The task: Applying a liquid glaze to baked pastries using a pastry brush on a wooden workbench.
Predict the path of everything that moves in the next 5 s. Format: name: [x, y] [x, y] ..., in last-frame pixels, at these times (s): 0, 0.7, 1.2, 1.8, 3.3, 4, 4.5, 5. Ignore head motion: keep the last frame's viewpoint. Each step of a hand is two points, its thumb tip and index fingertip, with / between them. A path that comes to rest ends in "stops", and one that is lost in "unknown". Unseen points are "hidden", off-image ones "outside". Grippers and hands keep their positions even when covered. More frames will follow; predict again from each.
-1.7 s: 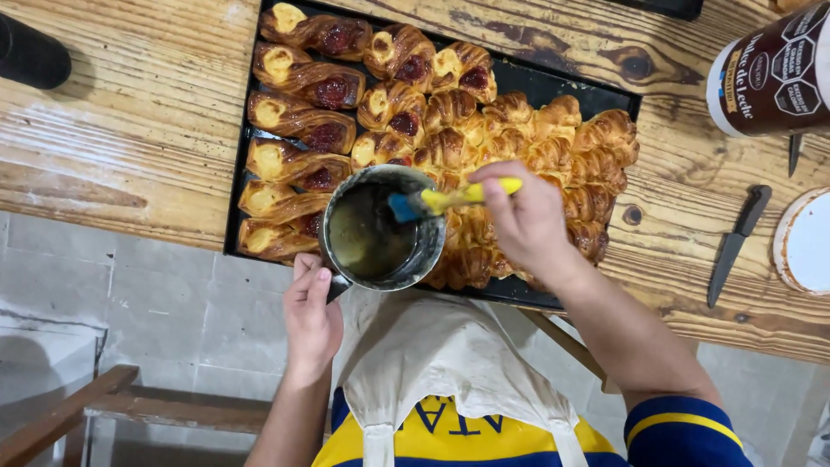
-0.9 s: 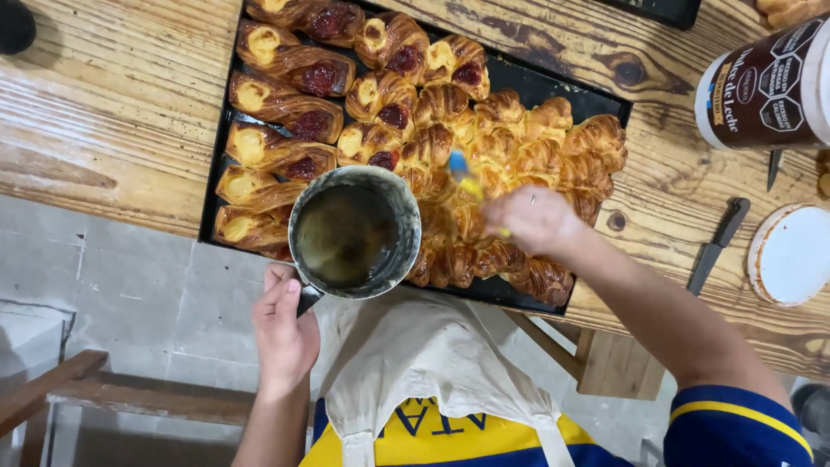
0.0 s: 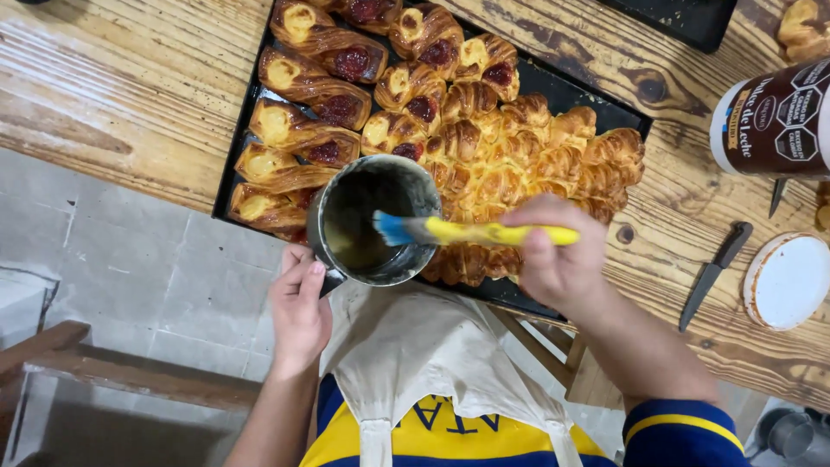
metal saucepan with black handle: [375, 222] [358, 227] [340, 227] [342, 218] [376, 272] [324, 269] [287, 262] [283, 264]
yellow pastry brush with blue bristles: [469, 232] [473, 187] [464, 150] [496, 140] [428, 272] [486, 269] [448, 274] [398, 307]
left hand: [318, 263]/[325, 288] [303, 271]/[309, 297] [284, 278]/[296, 302] [284, 271]/[295, 295] [323, 317]/[330, 336] [251, 308]/[257, 333] [205, 295]/[205, 321] [201, 296]/[202, 325]
right hand: [532, 231]/[507, 222] [530, 159]/[503, 163] [476, 154]/[478, 147] [495, 160]/[501, 155] [453, 274]/[438, 258] [542, 284]/[522, 277] [480, 292]/[474, 277] [394, 326]/[408, 322]

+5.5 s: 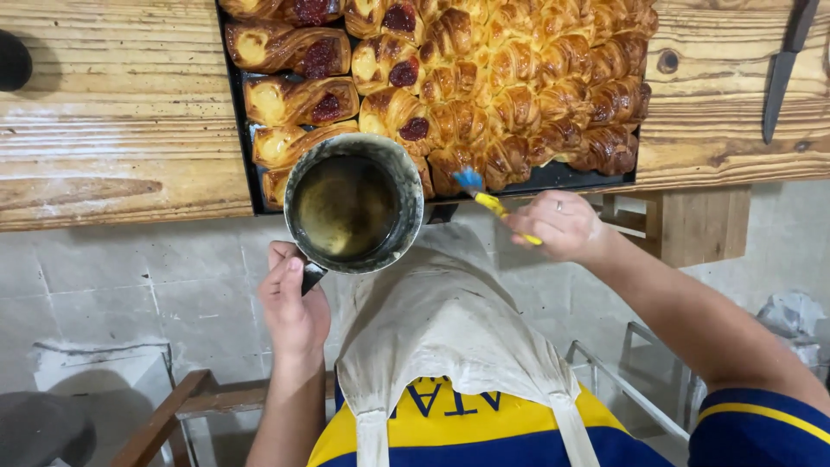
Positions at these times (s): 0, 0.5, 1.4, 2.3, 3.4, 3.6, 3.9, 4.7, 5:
metal saucepan with black handle: [353, 205] [427, 194] [490, 171] [472, 164] [460, 149] [475, 147] [502, 143] [489, 166] [456, 175]
yellow pastry brush with blue bristles: [494, 206] [509, 186] [605, 74] [567, 56] [572, 128] [667, 96] [598, 119] [524, 126] [487, 134]
left hand: [298, 257]/[311, 283] [373, 242]/[384, 260] [450, 231]/[467, 239] [435, 233]/[447, 258] [423, 211]/[440, 231] [434, 205]/[449, 221] [458, 194]/[472, 211] [449, 200]/[459, 235] [416, 203]/[432, 233]
right hand: [510, 237]/[508, 226] [553, 170]/[532, 166] [658, 30]/[635, 41] [588, 47]/[577, 42] [601, 140]/[587, 131] [793, 74]/[726, 78] [644, 101]/[614, 99] [562, 91]/[542, 93] [513, 98]/[497, 104]

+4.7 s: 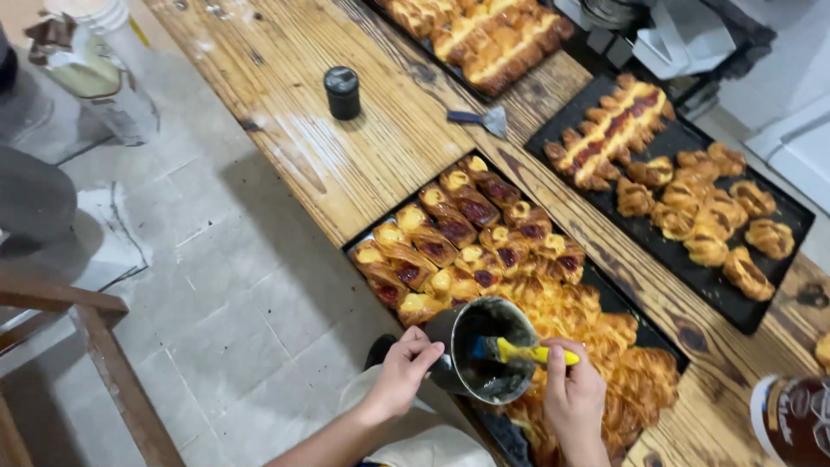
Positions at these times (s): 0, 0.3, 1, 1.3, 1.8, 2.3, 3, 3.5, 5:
metal saucepan with black handle: [482, 350] [461, 333] [456, 308] [485, 333] [511, 349] [517, 344] [516, 331] [502, 334] [489, 331]
yellow pastry brush with blue bristles: [521, 352] [498, 331] [504, 307] [528, 322] [550, 336] [558, 334] [651, 326] [665, 320] [585, 377]
left hand: [442, 343]/[425, 371] [423, 323]/[412, 351] [422, 298]/[412, 321] [446, 325]/[433, 352] [473, 341]/[461, 369] [478, 338]/[472, 363] [463, 341]/[463, 364] [449, 343]/[447, 366] [433, 346]/[437, 365]
right hand: [557, 350]/[546, 346] [528, 323]/[517, 323] [531, 292]/[525, 296] [556, 312]/[549, 310] [577, 322]/[569, 321] [595, 325]/[584, 319] [730, 331]/[700, 326] [721, 329]/[699, 325] [603, 394]/[598, 386]

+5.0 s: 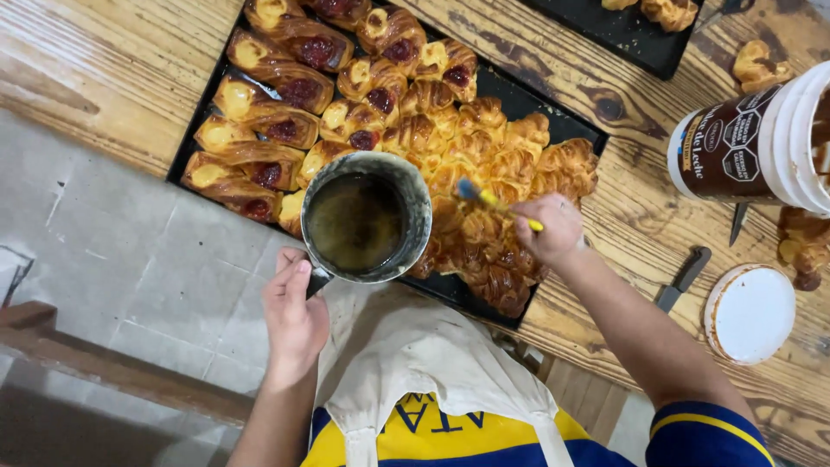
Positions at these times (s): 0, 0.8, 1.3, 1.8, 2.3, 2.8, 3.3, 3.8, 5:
metal saucepan with black handle: [366, 218] [300, 257] [284, 277] [279, 277] [301, 279] [368, 277] [433, 278] [441, 267] [427, 239]
yellow pastry brush with blue bristles: [498, 205] [463, 276] [473, 287] [395, 264] [408, 264] [489, 285] [500, 284] [552, 233] [545, 222]
left hand: [305, 265]/[318, 282] [236, 300]/[243, 319] [210, 317]/[221, 338] [204, 317]/[214, 336] [227, 320]/[240, 338] [305, 319]/[317, 336] [376, 317]/[387, 332] [386, 298]/[395, 318] [367, 270]/[373, 289]
right hand: [517, 217]/[513, 209] [485, 291]/[483, 274] [528, 309]/[509, 300] [394, 261]/[403, 254] [413, 264]/[421, 258] [501, 307]/[503, 302] [522, 281]/[509, 268] [605, 209]/[576, 210] [555, 233]/[551, 239]

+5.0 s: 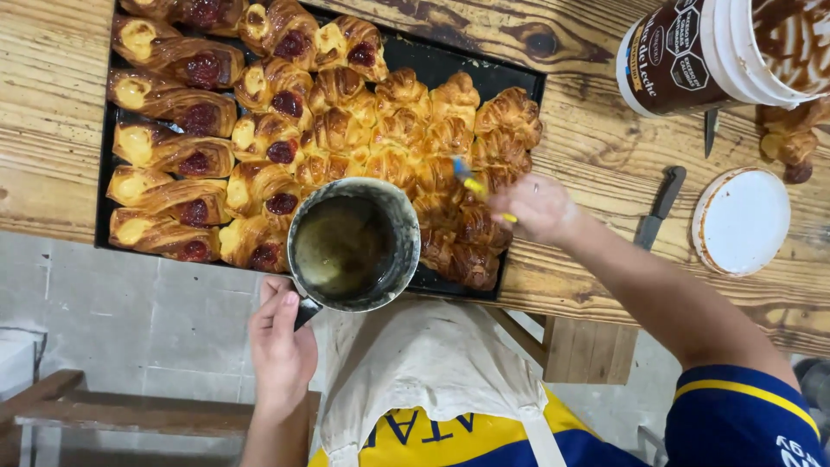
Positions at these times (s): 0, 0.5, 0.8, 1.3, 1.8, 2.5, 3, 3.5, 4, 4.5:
metal saucepan with black handle: [353, 245] [368, 244] [367, 246] [382, 221] [386, 203] [364, 206] [349, 208] [374, 203] [427, 204] [444, 195]
yellow pastry brush with blue bristles: [481, 192] [482, 146] [479, 226] [434, 214] [556, 84] [493, 80] [496, 96] [505, 196] [480, 194] [589, 114]
left hand: [293, 296]/[307, 312] [308, 292]/[322, 312] [308, 294]/[317, 317] [327, 264]/[335, 287] [329, 244]/[339, 266] [303, 248]/[312, 274] [285, 252]/[291, 281] [314, 242]/[316, 272] [365, 235]/[371, 261] [381, 231]/[396, 253]
right hand: [493, 202]/[492, 208] [486, 176]/[485, 161] [501, 245]/[494, 233] [474, 200]/[452, 196] [634, 54]/[606, 61] [509, 63]/[513, 67] [543, 77]/[529, 81] [604, 195]/[573, 189] [506, 173]/[493, 176] [655, 100]/[630, 105]

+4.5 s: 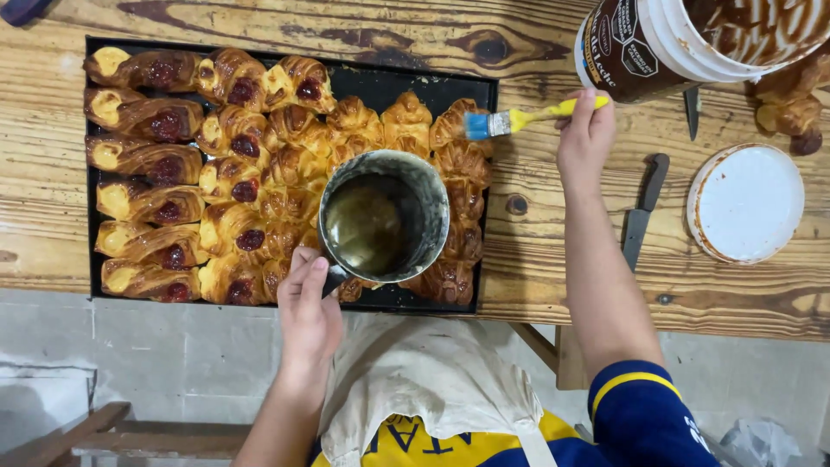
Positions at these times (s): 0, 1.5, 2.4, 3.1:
metal saucepan with black handle: [384, 217] [342, 237] [341, 257] [368, 272]
yellow pastry brush with blue bristles: [533, 115] [446, 165] [491, 228] [410, 274]
left hand: [322, 260]/[341, 279] [292, 285]/[296, 316] [282, 310]/[282, 340] [313, 311]/[315, 336]
right hand: [596, 93]/[573, 101] [445, 201]/[457, 192] [508, 253]/[510, 245] [435, 283]/[426, 265]

